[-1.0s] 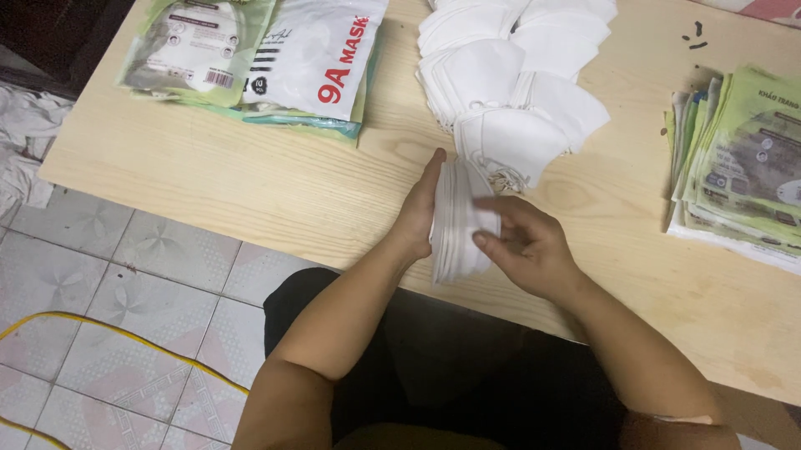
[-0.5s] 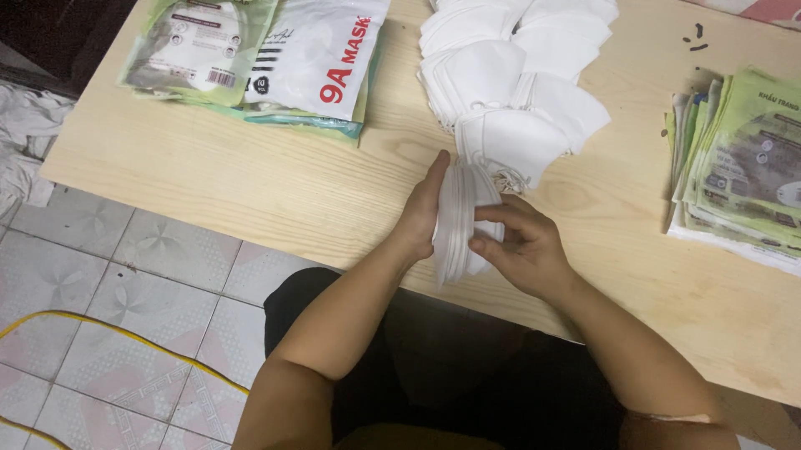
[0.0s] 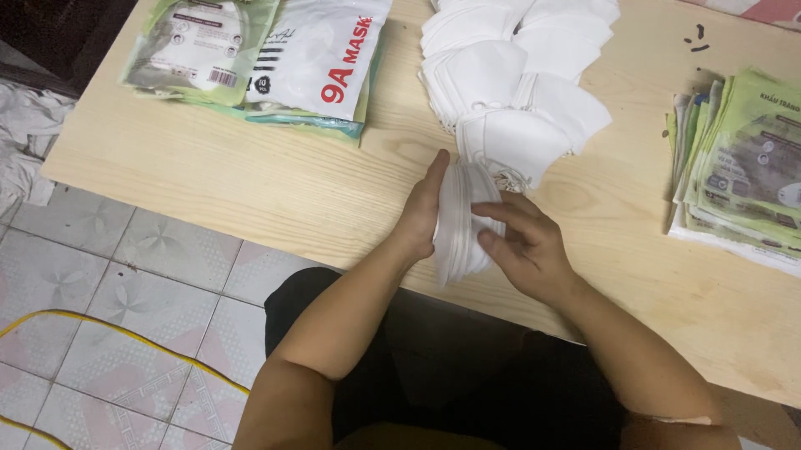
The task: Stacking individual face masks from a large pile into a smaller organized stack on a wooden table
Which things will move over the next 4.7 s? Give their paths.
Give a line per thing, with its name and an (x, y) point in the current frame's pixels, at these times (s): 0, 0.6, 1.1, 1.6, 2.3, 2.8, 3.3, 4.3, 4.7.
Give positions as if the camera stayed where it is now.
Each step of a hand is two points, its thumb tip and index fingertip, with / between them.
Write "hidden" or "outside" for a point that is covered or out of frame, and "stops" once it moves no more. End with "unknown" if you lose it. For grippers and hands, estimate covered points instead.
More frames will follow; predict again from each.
left hand: (447, 150)/(473, 171) (450, 153)/(471, 174) (449, 154)/(470, 179) (448, 155)/(466, 174) (447, 152)/(465, 168) (451, 153)/(466, 169) (450, 155)/(467, 170) (452, 155)/(463, 170) (471, 165)/(460, 168)
right hand: (482, 232)/(474, 209) (479, 230)/(472, 208) (465, 241)/(471, 206) (476, 237)/(475, 208) (489, 221)/(484, 194) (477, 233)/(475, 203) (477, 231)/(477, 203) (481, 229)/(476, 196) (483, 231)/(513, 161)

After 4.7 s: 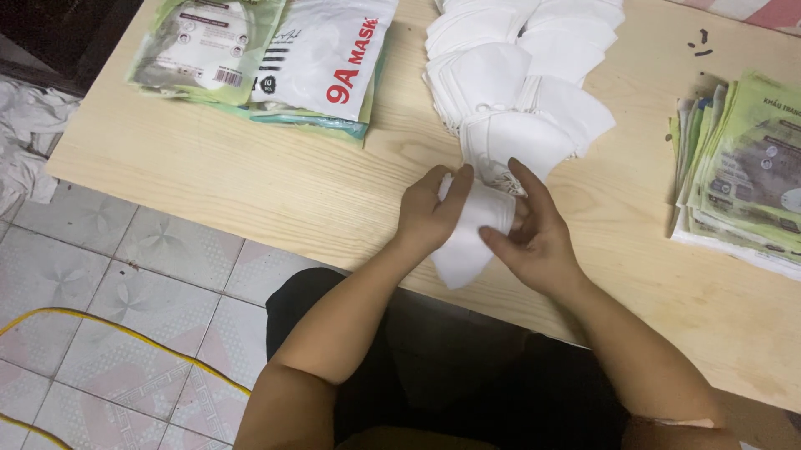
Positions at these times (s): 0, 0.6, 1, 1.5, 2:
stack of white face masks: (473, 228) (492, 187) (495, 216) (502, 207) (420, 131)
left hand: (474, 167)/(462, 171) (481, 219)/(480, 195) (483, 230)/(475, 185) (477, 224)/(478, 193) (425, 176)/(419, 151)
right hand: (485, 234)/(516, 164) (513, 220)/(539, 164) (496, 241)/(530, 171) (528, 217)/(536, 173) (699, 236)/(724, 179)

